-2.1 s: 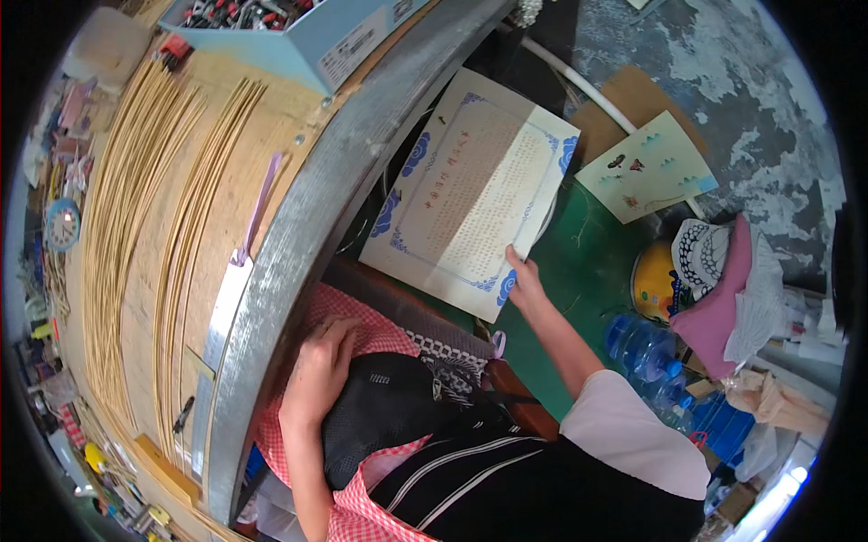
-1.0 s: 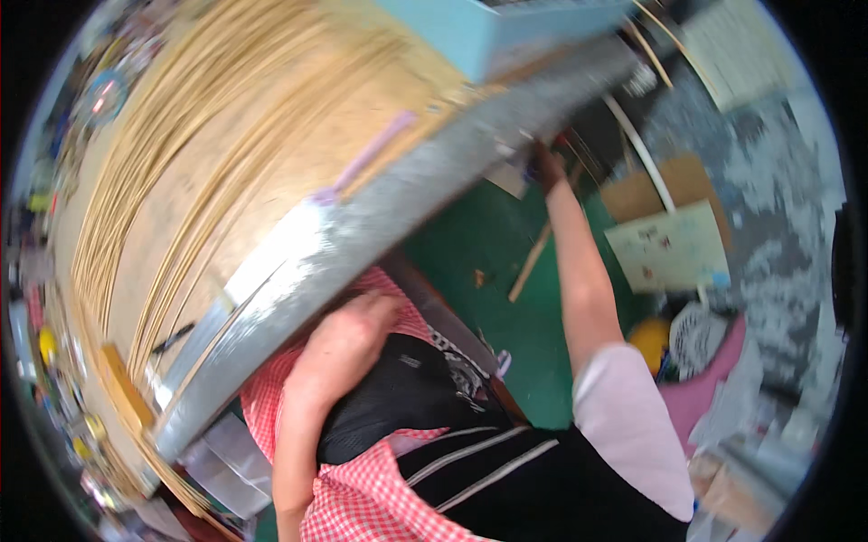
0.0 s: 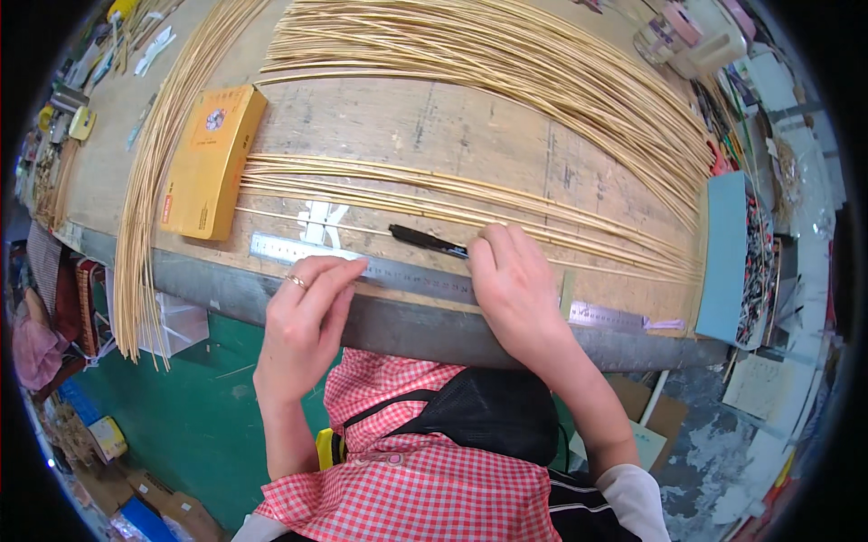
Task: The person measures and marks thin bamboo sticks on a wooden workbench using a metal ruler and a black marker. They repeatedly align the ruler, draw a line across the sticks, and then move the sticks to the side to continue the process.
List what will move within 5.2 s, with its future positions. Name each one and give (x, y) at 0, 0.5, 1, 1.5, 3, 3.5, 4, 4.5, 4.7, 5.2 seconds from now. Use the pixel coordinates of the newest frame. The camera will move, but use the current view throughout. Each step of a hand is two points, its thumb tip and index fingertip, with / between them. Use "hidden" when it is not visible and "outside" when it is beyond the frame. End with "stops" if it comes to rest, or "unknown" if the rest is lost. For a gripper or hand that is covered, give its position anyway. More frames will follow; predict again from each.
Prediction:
black marker pen: (431, 243) (447, 286) (550, 332) (687, 312) (465, 283) (597, 287) (553, 282) (519, 308) (515, 308) (505, 307)
thin bamboo stick: (454, 248) (454, 248) (454, 248) (454, 248) (454, 248) (454, 248) (441, 288) (441, 289) (441, 290) (445, 297)
left hand: (346, 288)/(359, 262) (409, 298)/(410, 255) (478, 366)/(469, 339) (403, 370)/(388, 360) (430, 330)/(409, 271) (369, 304)/(388, 250) (350, 276)/(364, 239) (359, 294)/(381, 246) (357, 294)/(378, 243) (343, 284)/(368, 245)
right hand: (480, 271)/(480, 256) (497, 312)/(487, 293) (489, 327)/(516, 333) (654, 336)/(642, 319) (413, 309)/(425, 279) (544, 281)/(562, 265) (520, 292)/(518, 265) (485, 313)/(485, 283) (479, 315)/(483, 283) (473, 315)/(477, 284)

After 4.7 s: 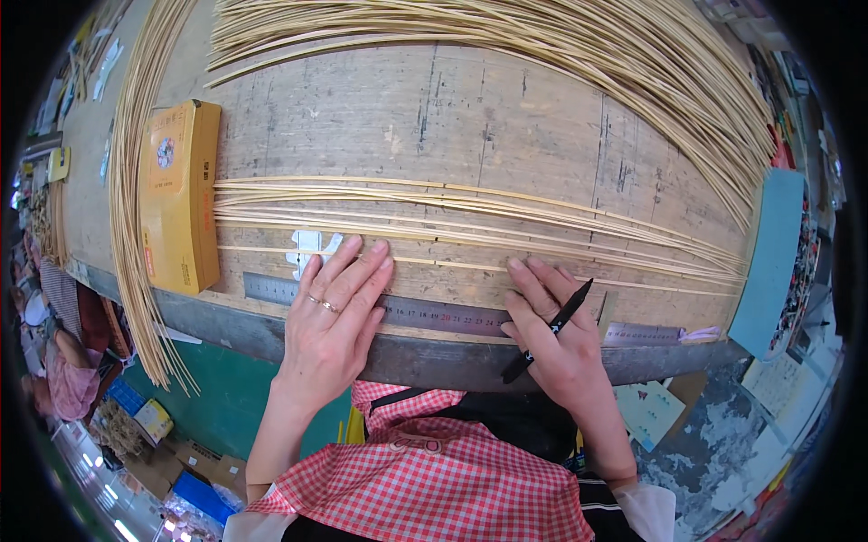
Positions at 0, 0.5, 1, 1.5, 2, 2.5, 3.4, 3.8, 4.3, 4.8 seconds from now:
black marker pen: (548, 331) (536, 328) (605, 302) (610, 261) (661, 254) (664, 261) (638, 243) (629, 243) (675, 262) (699, 283)
small bundle of marked bamboo sticks: (475, 214) (475, 214) (475, 214) (479, 218) (494, 218) (498, 213) (478, 222) (477, 211) (493, 194) (453, 158)
thin bamboo stick: (468, 266) (473, 268) (480, 270) (480, 270) (480, 270) (480, 270) (474, 290) (466, 287) (397, 291) (394, 236)
left hand: (372, 313)/(388, 262) (355, 305)/(377, 261) (358, 308)/(382, 263) (364, 307)/(387, 264) (354, 300)/(378, 262) (352, 295)/(373, 268) (369, 296)/(370, 288) (370, 302)/(373, 298) (347, 317)/(354, 300) (366, 299)/(372, 274)
right hand: (509, 331)/(514, 301) (501, 332)/(507, 304) (555, 294)/(565, 263) (570, 257)/(580, 229) (622, 238)/(633, 216) (629, 252)/(647, 235) (625, 260)/(627, 247) (625, 257)/(624, 246) (657, 269)/(655, 235) (685, 303)/(683, 270)

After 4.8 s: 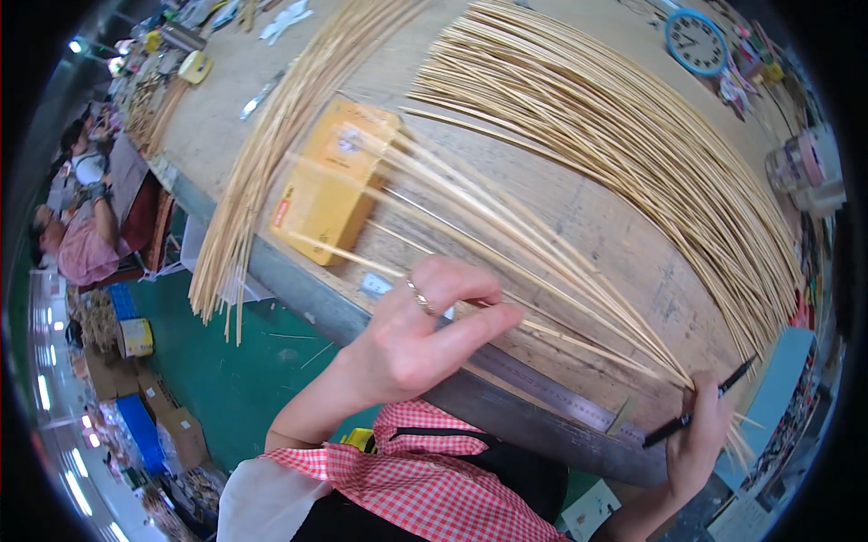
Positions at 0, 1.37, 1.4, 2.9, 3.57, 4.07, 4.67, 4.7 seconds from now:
black marker pen: (700, 401) (692, 420) (693, 413) (714, 260) (645, 340) (644, 346) (697, 255) (701, 264)
small bundle of marked bamboo sticks: (536, 257) (221, 146) (224, 141) hidden hidden hidden hidden hidden
thin bamboo stick: hidden (546, 276) (546, 276) (546, 276) (549, 288) (553, 304) stops
left hand: (485, 331)/(514, 312) (217, 168)/(210, 173) (219, 166)/(211, 170) (477, 284)/(499, 257) (473, 287)/(498, 259) (463, 292)/(490, 267) (472, 293)/(494, 269) (473, 293)/(494, 269)
right hand: (685, 415)/(690, 389) (675, 395)/(687, 366) (671, 388)/(683, 364) (702, 260)/(705, 246) (629, 348)/(632, 334) (623, 357)/(625, 339) (680, 250)/(681, 236) (684, 255)/(685, 239)

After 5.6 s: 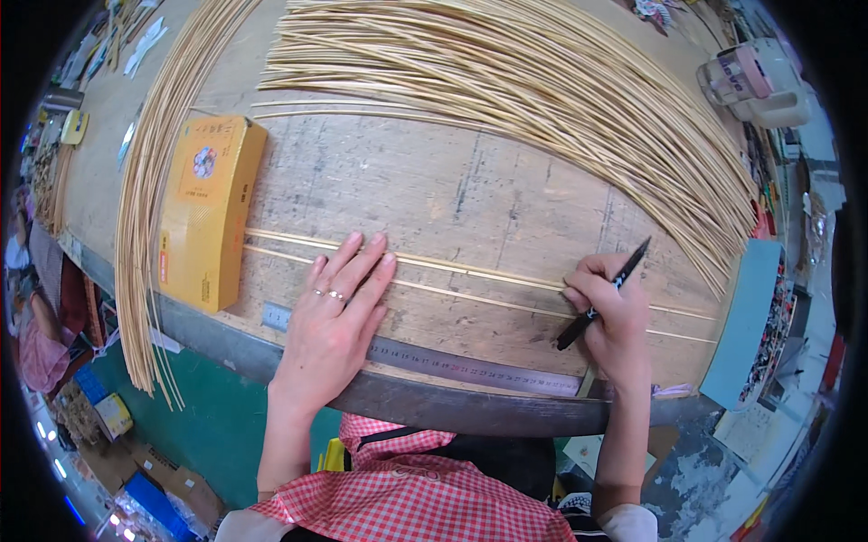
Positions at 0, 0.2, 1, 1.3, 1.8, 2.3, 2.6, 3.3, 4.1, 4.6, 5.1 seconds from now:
black marker pen: (604, 294) (629, 215) (623, 290) (610, 294) (651, 197) (651, 292) (634, 296) (677, 227) (646, 294) (634, 178) (665, 271)
thin bamboo stick: hidden hidden (469, 242) (481, 262) hidden hidden hidden hidden hidden hidden hidden
thin bamboo stick: hidden hidden hidden hidden (504, 124) (481, 231) (480, 253) hidden hidden hidden hidden
thin bamboo stick: hidden hidden hidden hidden hidden hidden hidden (511, 130) (485, 254) hidden hidden
thin bamboo stick: hidden hidden hidden hidden hidden hidden hidden hidden hidden (524, 125) (480, 208)
left hand: (372, 312)/(394, 259) (369, 309)/(394, 257) (379, 311)/(398, 260) (375, 309)/(396, 257) (374, 307)/(395, 256) (380, 308)/(398, 257) (374, 305)/(396, 256) (369, 306)/(393, 258) (375, 305)/(395, 256) (371, 307)/(388, 247) (390, 315)/(399, 252)
right hand: (588, 303)/(579, 280) (599, 214)/(604, 201) (609, 302)/(593, 270) (595, 311)/(580, 280) (635, 193)/(634, 176) (631, 289)/(624, 269) (616, 292)/(605, 275) (653, 218)/(652, 205) (632, 303)/(620, 278) (614, 179)/(615, 168) (642, 265)/(639, 253)

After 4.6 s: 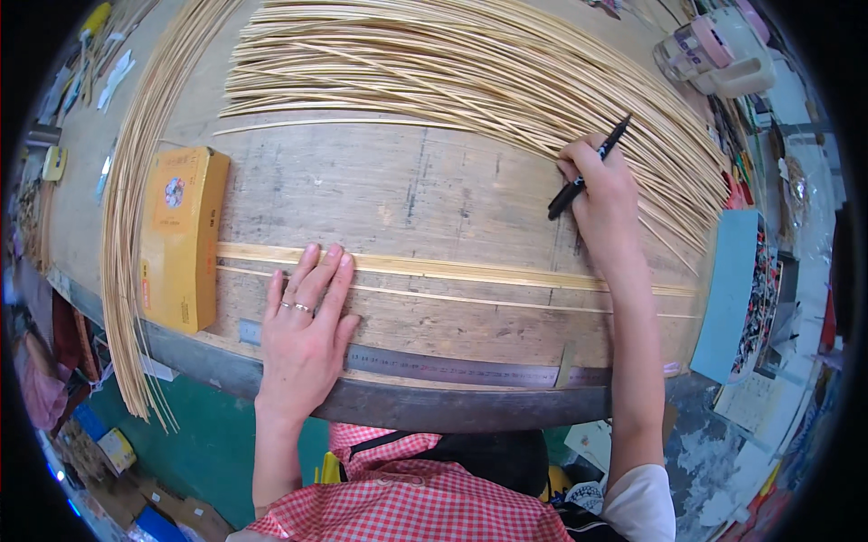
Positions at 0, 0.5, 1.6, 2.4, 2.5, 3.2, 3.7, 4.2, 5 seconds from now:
black marker pen: (590, 165) (630, 255) (599, 176) (616, 269) (614, 272) (586, 168) (616, 271) (602, 242) (629, 249)
thin bamboo stick: (475, 126) (439, 212) hidden hidden hidden hidden hidden hidden hidden
thin bamboo stick: hidden hidden (478, 127) (448, 252) (447, 254) hidden hidden hidden hidden
thin bamboo stick: hidden hidden hidden hidden hidden (470, 130) (451, 241) hidden hidden
left hand: (342, 317)/(351, 257) (360, 323)/(361, 261) (344, 318)/(358, 260) (356, 319)/(361, 259) (355, 319)/(363, 257) (344, 317)/(355, 260) (355, 319)/(359, 259) (344, 320)/(353, 260) (356, 318)/(360, 258)
right hand: (570, 169)/(570, 158) (607, 251)/(601, 239) (582, 173)/(584, 168) (593, 275)/(599, 272) (590, 279)/(596, 276) (569, 168)/(570, 160) (594, 274)/(584, 259) (575, 240)/(573, 227) (609, 252)/(594, 228)

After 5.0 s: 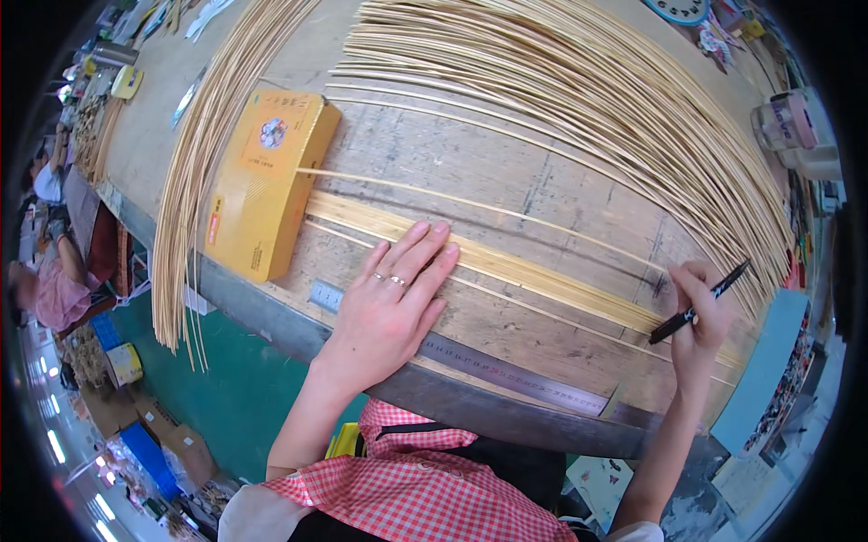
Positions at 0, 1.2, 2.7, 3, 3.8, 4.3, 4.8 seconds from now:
black marker pen: (700, 302) (697, 258) (584, 351) (593, 346) (583, 346) stops
left hand: (434, 304)/(458, 247) (431, 304)/(455, 247) (417, 299)/(448, 240) (424, 295)/(458, 240) (398, 261)/(429, 226) (417, 293)/(443, 273) (420, 284)/(433, 275)
right hand: (681, 299)/(675, 274) (681, 256)/(682, 242) (566, 348)/(561, 309) (578, 337)/(564, 307) (571, 346)/(555, 308) stops

